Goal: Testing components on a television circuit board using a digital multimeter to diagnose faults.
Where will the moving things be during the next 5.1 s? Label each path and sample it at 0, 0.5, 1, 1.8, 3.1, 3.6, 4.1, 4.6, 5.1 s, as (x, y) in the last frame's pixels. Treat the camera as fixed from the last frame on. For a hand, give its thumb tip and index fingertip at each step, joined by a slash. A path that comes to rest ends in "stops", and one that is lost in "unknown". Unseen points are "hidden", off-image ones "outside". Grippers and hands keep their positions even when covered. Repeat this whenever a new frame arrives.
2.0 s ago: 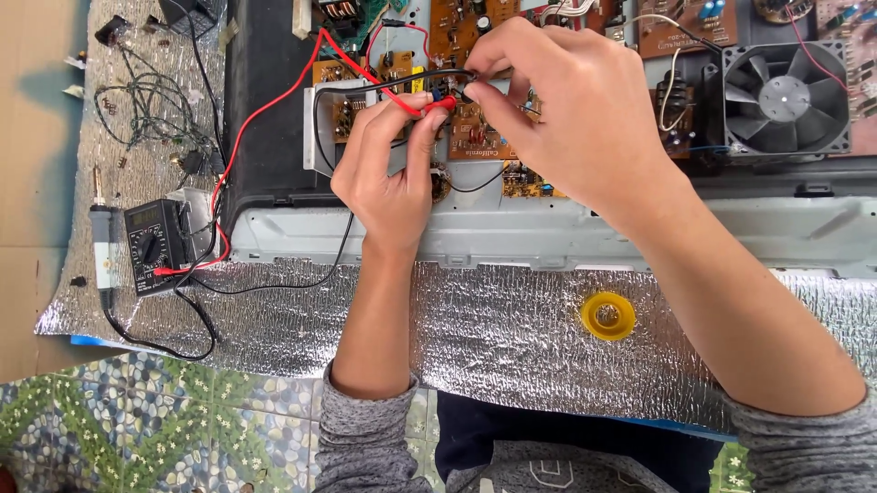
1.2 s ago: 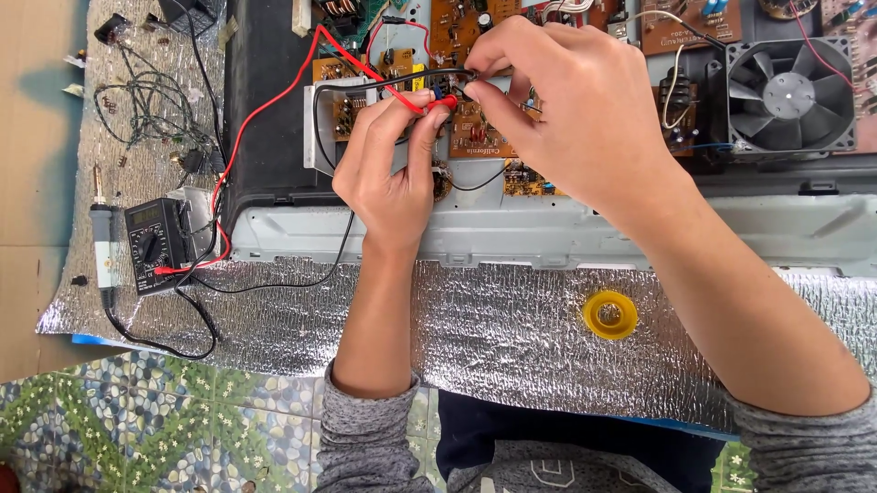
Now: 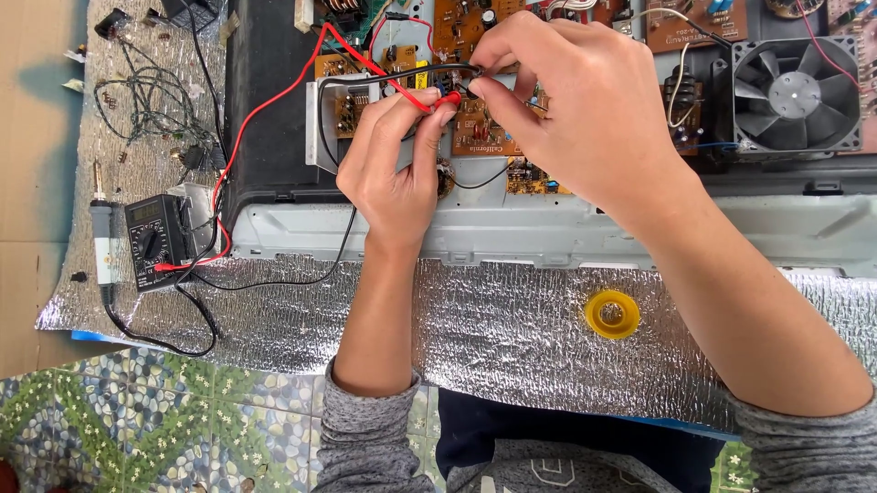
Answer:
red multimeter probe: (444, 101) (444, 103) (443, 103) (444, 103) (387, 127) (407, 138) (407, 154) (408, 146) (443, 181)
black multimeter probe: (471, 75) (472, 75) (471, 76) (472, 76) (485, 209) (493, 212) (543, 296) (593, 287) (589, 253)
left hand: (437, 106)/(434, 96) (438, 107)/(435, 97) (439, 107)/(435, 97) (443, 107)/(438, 99) (427, 142)/(399, 139) (467, 147)/(429, 161) (463, 188)/(443, 177) (443, 176)/(429, 187) (461, 207)/(447, 185)
right hand: (484, 81)/(490, 65) (483, 80)/(490, 65) (483, 79)/(489, 68) (483, 80)/(488, 67) (439, 195)/(443, 185) (478, 217)/(477, 197) (534, 344)/(528, 342) (579, 331)/(562, 335) (577, 335)/(578, 306)

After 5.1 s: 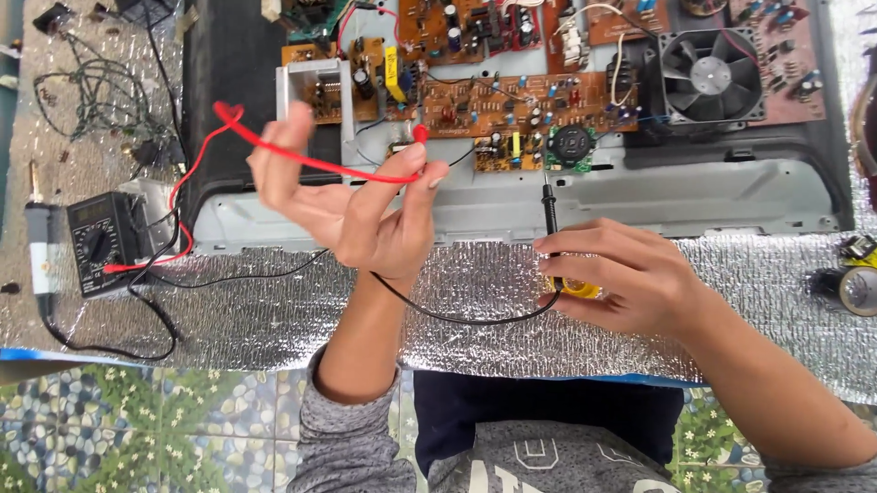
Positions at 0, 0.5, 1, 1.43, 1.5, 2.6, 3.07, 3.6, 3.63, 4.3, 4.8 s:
red multimeter probe: (418, 148) (447, 171) (448, 172) (451, 177) (453, 176) (460, 191) (444, 181) (449, 176) (449, 176) (447, 170) (445, 167)
black multimeter probe: (551, 223) (536, 233) (528, 238) (531, 248) (535, 252) (648, 412) (531, 205) (557, 208) (557, 209) (577, 192) (574, 193)
left hand: (436, 172)/(421, 153) (445, 179)/(417, 185) (451, 181)/(429, 180) (446, 192)/(430, 185) (446, 190)/(431, 183) (452, 203)/(434, 193) (442, 179)/(428, 189) (438, 181)/(424, 186) stops
right hand: (545, 300)/(544, 272) (536, 322)/(533, 281) (532, 328)/(529, 291) (524, 324)/(524, 289) (530, 324)/(530, 300) (714, 448)/(639, 459) (524, 265)/(508, 282) (537, 295)/(525, 285) (538, 296)/(525, 285) (564, 300)/(552, 263) (563, 300)/(551, 263)

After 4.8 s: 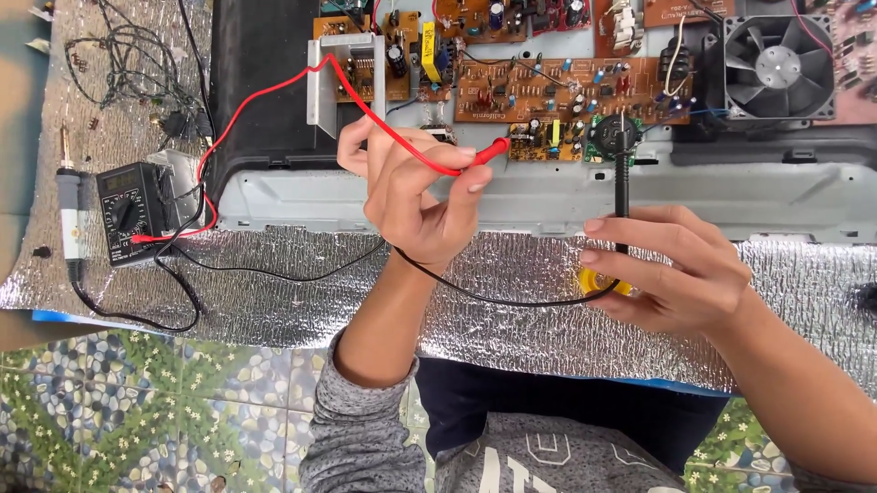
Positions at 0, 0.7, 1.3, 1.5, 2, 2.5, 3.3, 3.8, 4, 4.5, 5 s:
left hand: (479, 164)/(464, 166) (484, 165)/(468, 169) (503, 163)/(482, 172) stops

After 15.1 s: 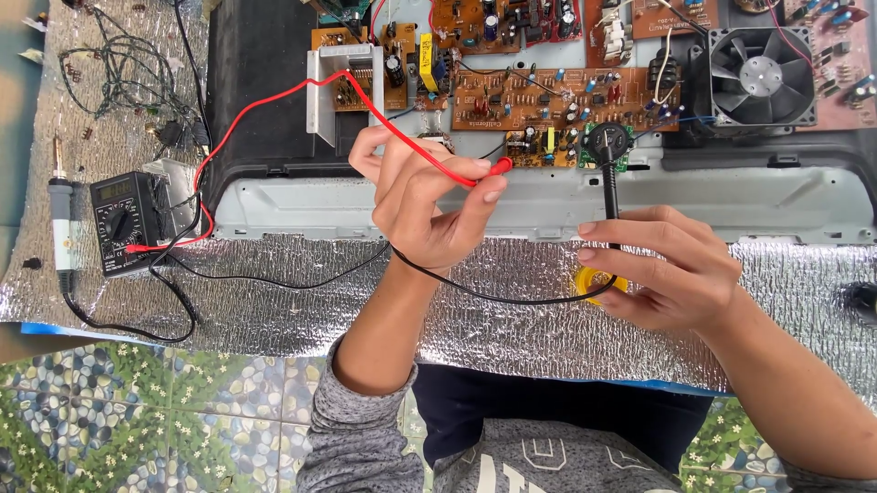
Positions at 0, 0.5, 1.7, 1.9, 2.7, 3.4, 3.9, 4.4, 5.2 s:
left hand: (497, 176)/(478, 177) (496, 177)/(478, 178) (489, 174)/(475, 175) (488, 174)/(473, 172) (488, 171)/(474, 173) (473, 173)/(464, 170) (465, 174)/(456, 170) stops
right hand: (600, 297)/(585, 257) (600, 295)/(585, 258) (611, 272)/(584, 263) (608, 274)/(584, 265) (616, 291)/(587, 265) (623, 273)/(588, 265) (625, 270)/(588, 266) (629, 269)/(586, 266) (643, 263)/(604, 270)

